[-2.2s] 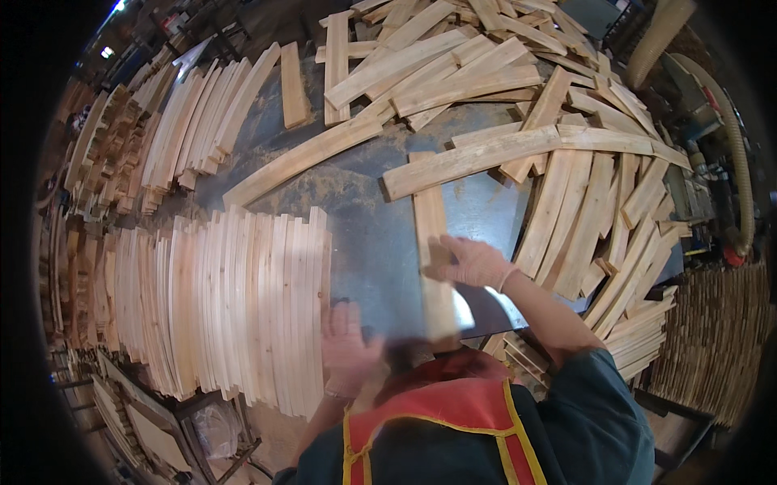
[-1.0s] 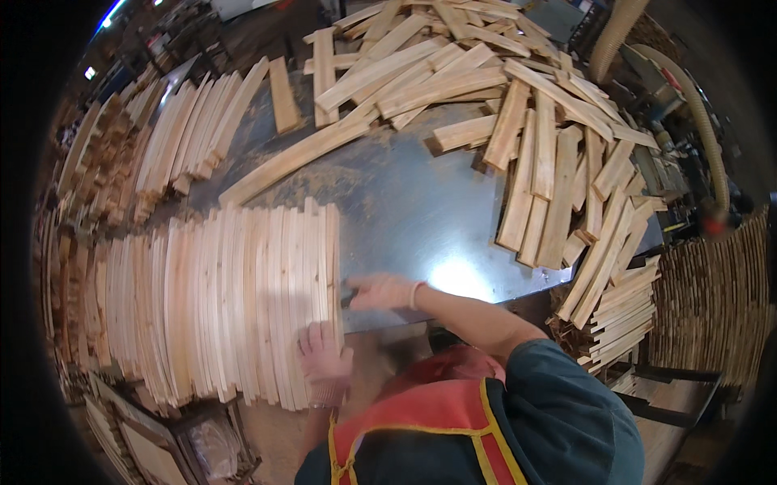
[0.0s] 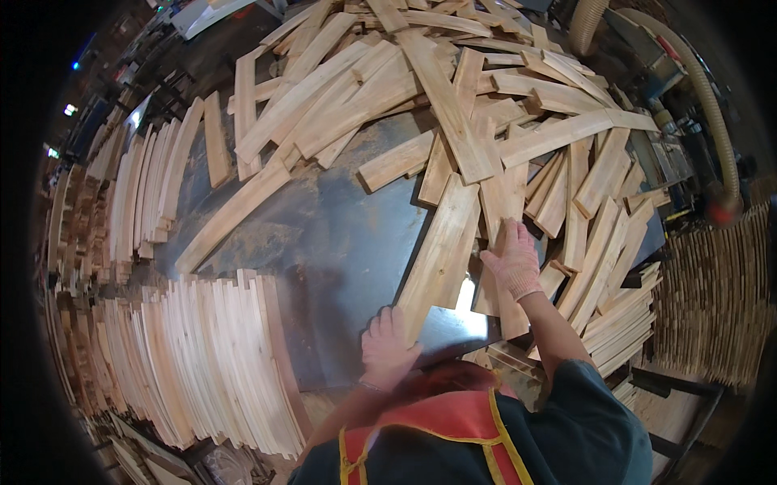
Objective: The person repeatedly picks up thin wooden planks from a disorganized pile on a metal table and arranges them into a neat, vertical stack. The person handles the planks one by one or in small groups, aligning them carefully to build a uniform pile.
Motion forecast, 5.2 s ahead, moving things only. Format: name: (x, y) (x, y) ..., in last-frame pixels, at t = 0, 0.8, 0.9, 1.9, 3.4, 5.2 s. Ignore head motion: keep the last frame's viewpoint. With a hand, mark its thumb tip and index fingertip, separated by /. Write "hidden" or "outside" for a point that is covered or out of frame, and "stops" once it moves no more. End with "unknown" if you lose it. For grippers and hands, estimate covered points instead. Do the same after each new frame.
pale wooden plank: (437, 261) (276, 365) (275, 364) (272, 361) (272, 361) hidden
pale wooden plank: (504, 249) (281, 364) (279, 365) (282, 358) (282, 358) hidden
pale wooden plank: hidden (394, 254) (394, 254) (334, 317) (301, 359) (301, 359)
pale wooden plank: (449, 133) (449, 133) (449, 133) (386, 230) (315, 356) (315, 356)
pale wooden plank: hidden hidden hidden (518, 138) (412, 127) (423, 226)
left hand: (416, 345)/(395, 307) (328, 396)/(299, 372) (325, 397)/(297, 374) (365, 394)/(346, 368) (395, 372)/(364, 345) (407, 306)/(384, 274)
right hand: (487, 252)/(509, 217) (316, 370)/(315, 352) (323, 366)/(317, 348) (389, 269)/(388, 258) (449, 143)/(453, 104) (506, 185)/(508, 160)

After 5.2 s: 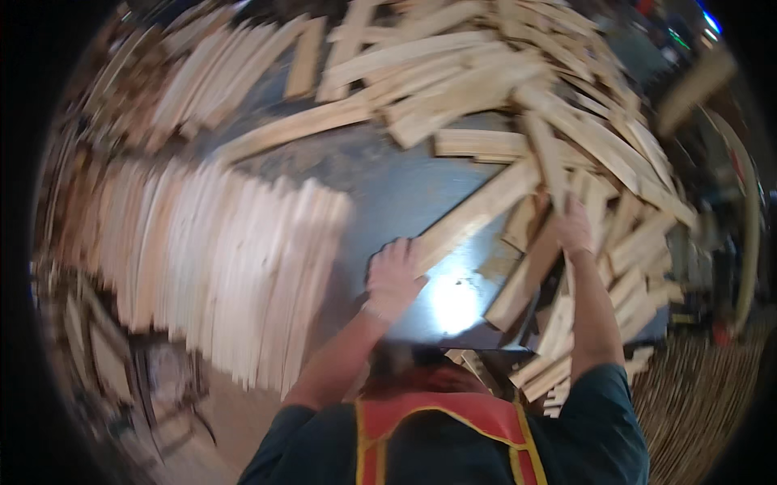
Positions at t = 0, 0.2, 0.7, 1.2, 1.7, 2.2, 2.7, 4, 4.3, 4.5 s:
pale wooden plank: (474, 216) (450, 223) (328, 298) hidden hidden hidden hidden hidden hidden hidden
pale wooden plank: (549, 170) (543, 191) (342, 297) hidden hidden hidden hidden hidden hidden hidden
bundle of aligned planks: hidden hidden (307, 299) (350, 282) (362, 264) (343, 101) (316, 279) (311, 264) (260, 198) (239, 132)
left hand: (427, 282)/(419, 243) (411, 310)/(396, 278) (256, 368)/(239, 362) (301, 370)/(305, 368) (344, 257)/(307, 254) (276, 247)/(206, 175) (258, 312)/(260, 289) (264, 340)/(253, 301) (197, 279)/(200, 233) (174, 192)/(180, 159)
right hand: (557, 216)/(568, 196) (525, 249)/(530, 229) (339, 312)/(343, 290) (384, 245)/(393, 237) (395, 234)/(402, 224) (438, 203)/(460, 156) (373, 316)/(379, 280) (377, 273)/(388, 262) (335, 214)/(348, 203) (303, 137)/(317, 134)

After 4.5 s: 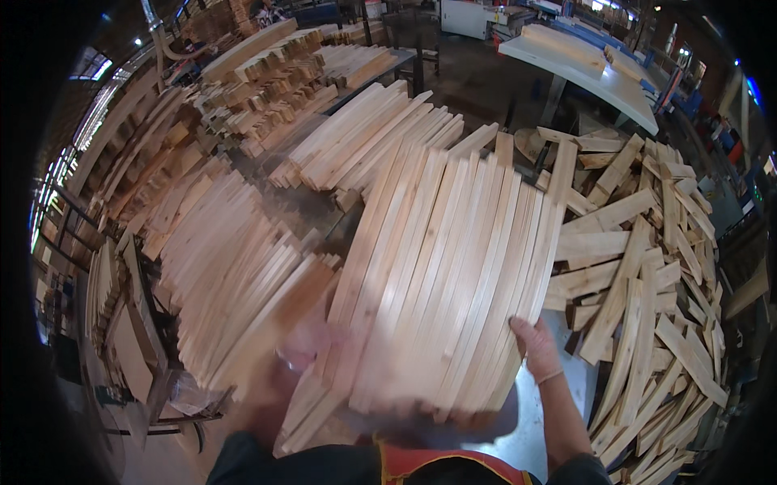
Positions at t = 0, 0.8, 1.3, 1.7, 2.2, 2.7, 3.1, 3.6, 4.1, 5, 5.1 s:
bundle of aligned planks: (443, 279) (408, 150) stops
pale wooden plank: hidden (576, 295) (574, 321) (505, 380) (384, 381) (374, 376) (376, 373) hidden hidden hidden hidden
pale wooden plank: hidden hidden outside outside (518, 437) (388, 376) (391, 373) hidden hidden hidden hidden
pale wooden plank: hidden (586, 275) (586, 275) (586, 275) (586, 275) (586, 275) (596, 272) (446, 326) (409, 395) (425, 413) (425, 413)
pale wooden plank: (473, 284) (473, 284) (473, 284) (473, 284) (473, 284) (473, 284) (473, 284) (480, 284) (441, 399) (423, 413) (423, 413)
small bunch of planks: hidden hidden hidden hidden hidden hidden hidden hidden (611, 394) (599, 390) (592, 394)
left hand: (355, 332)/(357, 275) (369, 188)/(372, 155) (478, 389)/(482, 363) (472, 407)/(478, 398) (357, 425)/(348, 387) (365, 415)/(355, 380) (402, 416)/(403, 385) (424, 394)/(417, 370) (384, 446)/(378, 423) (494, 443)/(492, 414) (511, 437)/(509, 413)
right hand: (513, 320)/(513, 308) (514, 285)/(539, 261) (545, 388)/(575, 371) (557, 483)/(591, 473) (511, 434)/(537, 412) (419, 367)/(427, 361) (547, 336)/(576, 317) (510, 302)/(515, 271) (422, 450)/(441, 435) (629, 388)/(636, 387) (621, 396)/(625, 392)

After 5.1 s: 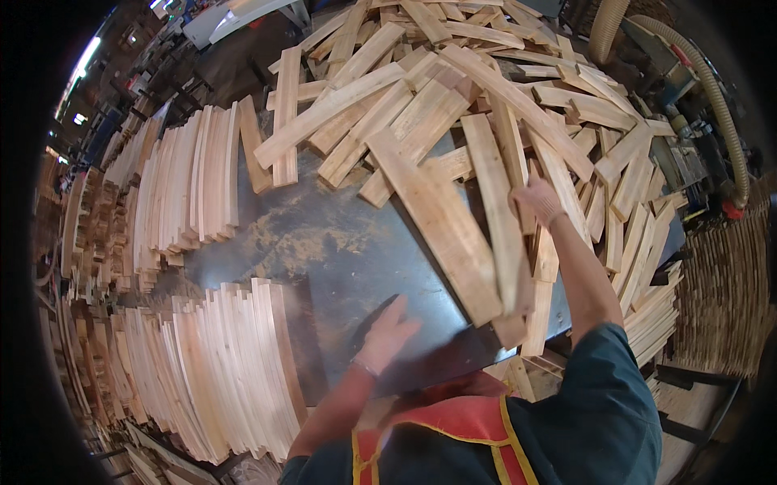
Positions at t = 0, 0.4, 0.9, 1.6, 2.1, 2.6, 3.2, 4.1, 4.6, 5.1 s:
small bunch of planks: (480, 221) (421, 273) (353, 354) (299, 375) (299, 375) (299, 375) hidden hidden hidden hidden
pale wooden plank: hidden (449, 291) (449, 291) (440, 280) (388, 312) (375, 353) (307, 386) (305, 382) (305, 382) hidden
pale wooden plank: hidden (505, 121) (505, 121) (505, 121) (453, 153) (400, 327) (322, 371) (321, 377) (321, 377) hidden
pair of wooden planks: hidden hidden hidden hidden hidden (552, 241) (552, 241) (481, 298) (371, 364) (328, 372)
pale wooden plank: hidden hidden hidden hidden hidden hidden (421, 147) (421, 147) (421, 147) (381, 189)
left hand: (416, 321)/(404, 299) (418, 307)/(411, 286) (367, 393)/(344, 371) (393, 389)/(359, 360) (380, 356)/(349, 337) (379, 394)/(370, 375) (372, 419)/(332, 398) (469, 363)/(461, 336) (419, 430)/(388, 410) (374, 413)/(340, 393)
right hand: (512, 200)/(520, 193) (430, 333)/(428, 324) (359, 378)/(367, 356) (450, 304)/(460, 288) (483, 232)/(491, 206) (415, 420)/(403, 381) (331, 392)/(329, 366) (462, 344)/(472, 307) (380, 379)/(401, 353) (418, 257)/(435, 223)

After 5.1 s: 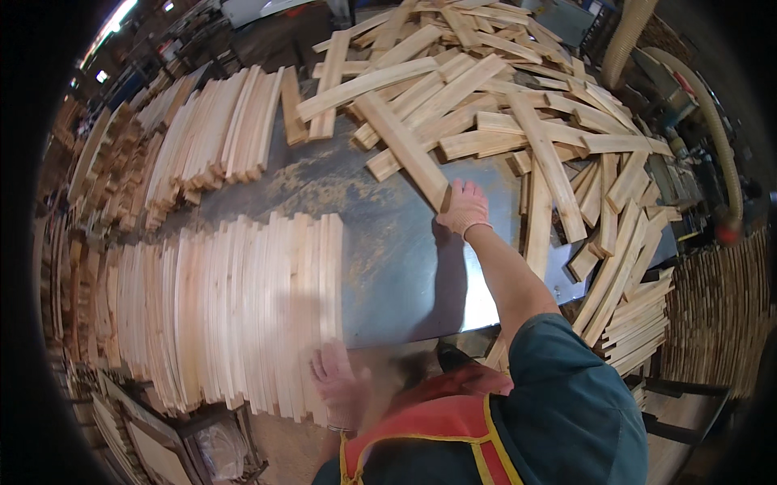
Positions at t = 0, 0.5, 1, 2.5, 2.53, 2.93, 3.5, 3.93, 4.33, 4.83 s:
pale wooden plank: (404, 152) (393, 227) (386, 281) (334, 311) (334, 311) hidden hidden hidden hidden hidden
pale wooden plank: (549, 164) (522, 150) (425, 273) (348, 311) (348, 311) hidden hidden hidden hidden hidden
pale wooden plank: (538, 230) (538, 230) (538, 230) (431, 269) (429, 272) (358, 303) (345, 294) hidden hidden hidden
pale wooden plank: hidden hidden hidden (478, 282) (470, 288) (369, 295) (362, 297) hidden hidden hidden
pale wooden plank: hidden (546, 171) (546, 171) (546, 171) (546, 171) (546, 171) (538, 192) (509, 229) (492, 256) (364, 325)
pair of wooden planks: hidden hidden hidden (611, 270) (611, 270) (611, 270) (611, 270) (599, 281) (599, 280) (393, 298)
left hand: (366, 371)/(335, 342) (410, 333)/(376, 303) (413, 379)/(400, 347) (414, 337)/(407, 325) (414, 345)/(412, 335) (391, 367)/(364, 335) (421, 337)/(407, 294) (448, 315)/(438, 274) (440, 348)/(439, 316) (404, 369)/(381, 345)
right hand: (428, 218)/(445, 191) (541, 193)/(559, 184) (439, 309)/(441, 294) (479, 271)/(487, 253) (467, 283)/(472, 265) (367, 320)/(372, 311) (486, 236)/(478, 221) (596, 296)/(620, 300) (590, 309)/(596, 302) (411, 360)/(402, 344)

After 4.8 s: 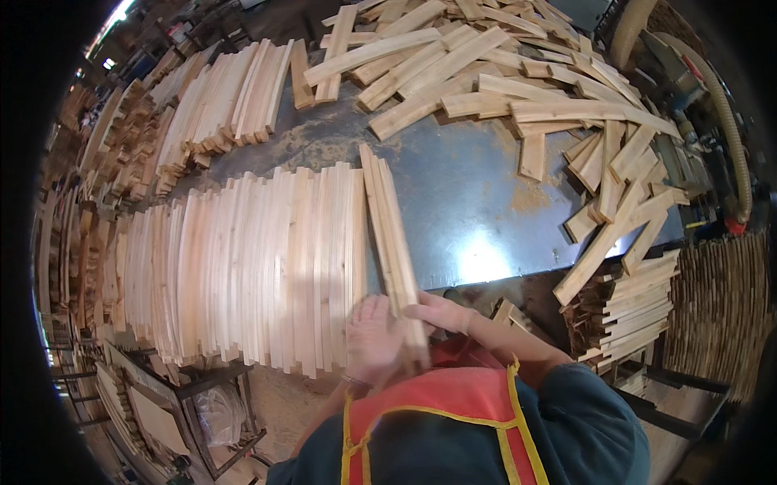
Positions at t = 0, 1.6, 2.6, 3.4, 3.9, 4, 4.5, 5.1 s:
pair of wooden planks: (393, 252) (371, 270) hidden hidden hidden hidden hidden hidden
pale wooden plank: (601, 242) (503, 208) hidden hidden hidden hidden hidden hidden
bundle of aligned planks: hidden (344, 271) (381, 259) (342, 186) (237, 94) (229, 91) (238, 82) (238, 82)
pale wooden plank: hidden hidden hidden hidden hidden hidden (396, 109) (396, 165)
left hand: (398, 321)/(377, 295) (399, 262)/(380, 243) (348, 362)/(357, 354) (325, 270)/(295, 252) (199, 120)/(196, 120) (197, 113)/(195, 117) (190, 126)/(188, 126) (263, 169)/(250, 152)
right hand: (405, 311)/(399, 297) (507, 210)/(499, 208) (430, 230)/(434, 212) (402, 179)/(403, 172) (262, 56)/(264, 57) (252, 52)/(253, 54) (316, 91)/(319, 88) (437, 213)/(436, 169)

